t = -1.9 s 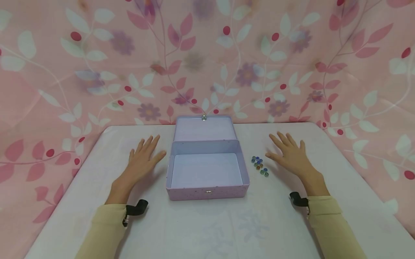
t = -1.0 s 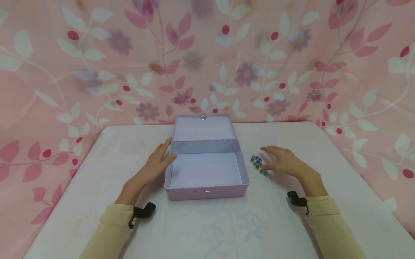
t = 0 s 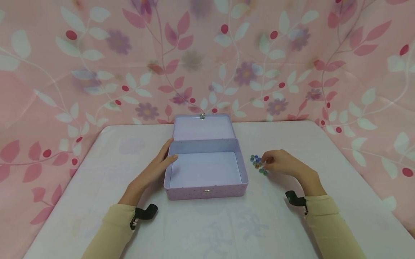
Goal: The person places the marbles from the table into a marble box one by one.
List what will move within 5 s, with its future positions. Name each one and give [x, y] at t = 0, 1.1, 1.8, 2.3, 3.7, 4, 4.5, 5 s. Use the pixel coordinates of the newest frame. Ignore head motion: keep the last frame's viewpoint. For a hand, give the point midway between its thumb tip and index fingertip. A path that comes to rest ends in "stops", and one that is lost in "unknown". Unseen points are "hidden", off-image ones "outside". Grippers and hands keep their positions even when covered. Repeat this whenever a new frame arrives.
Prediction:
blue glass marble: [264, 169] [263, 168] [263, 162] [259, 156] [224, 168] [222, 171] [214, 166] [205, 162]
right hand: [263, 166] [263, 168] [264, 162] [259, 156] [222, 172] [221, 174] [222, 177] [219, 176]

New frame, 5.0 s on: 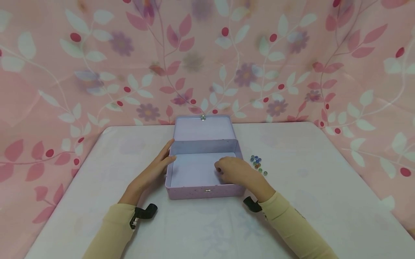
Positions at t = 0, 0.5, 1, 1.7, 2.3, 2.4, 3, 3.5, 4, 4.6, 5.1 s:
blue glass marble: [259, 160] [259, 160] [259, 160] [259, 160] [259, 160] [259, 160] [260, 159] [260, 159] [261, 155] [256, 150] [245, 151]
right hand: [219, 175] [218, 168] [226, 156] [248, 148] [258, 155] [259, 155] [260, 158] [260, 158] [260, 155] [253, 150] [242, 153]

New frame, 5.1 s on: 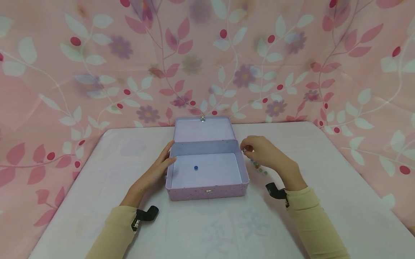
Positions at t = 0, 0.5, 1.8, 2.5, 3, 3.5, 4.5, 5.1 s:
blue glass marble: [244, 151] [234, 157] [222, 170] [222, 172] [188, 165] stops
right hand: [242, 153] [232, 159] [221, 174] [221, 174] [219, 174] [223, 167] [230, 157] [247, 150]

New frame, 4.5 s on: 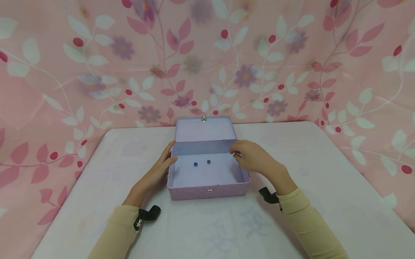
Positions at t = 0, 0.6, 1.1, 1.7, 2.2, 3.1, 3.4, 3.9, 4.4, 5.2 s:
blue glass marble: [257, 158] [257, 158] [257, 158] [257, 157] [257, 157] [258, 151] [254, 149] [244, 151] [231, 158] [221, 168]
right hand: [232, 156] [248, 150] [255, 152] [257, 156] [258, 158] [257, 150] [252, 149] [241, 152] [230, 161] [218, 172]

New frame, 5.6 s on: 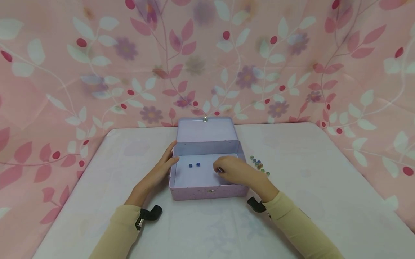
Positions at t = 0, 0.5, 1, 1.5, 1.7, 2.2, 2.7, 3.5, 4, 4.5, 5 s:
blue glass marble: [219, 170] [220, 173] [221, 174] [206, 163] [201, 159] stops
right hand: [216, 175] [218, 177] [219, 178] [217, 174] [218, 171] [229, 163] [236, 156] [262, 165] [268, 173] stops

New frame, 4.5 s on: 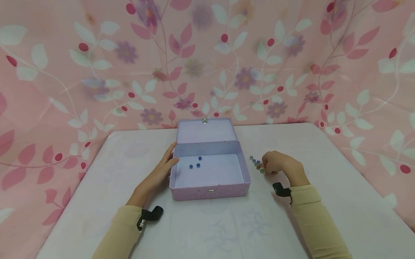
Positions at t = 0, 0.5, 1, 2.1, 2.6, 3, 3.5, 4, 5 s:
green glass marble: [267, 172] [266, 171] [264, 164] [256, 152] [248, 151] [243, 151] [232, 158] [227, 164] [223, 170]
right hand: [266, 172] [266, 170] [265, 163] [255, 153] [246, 153] [241, 154] [230, 161] [224, 167] [221, 174]

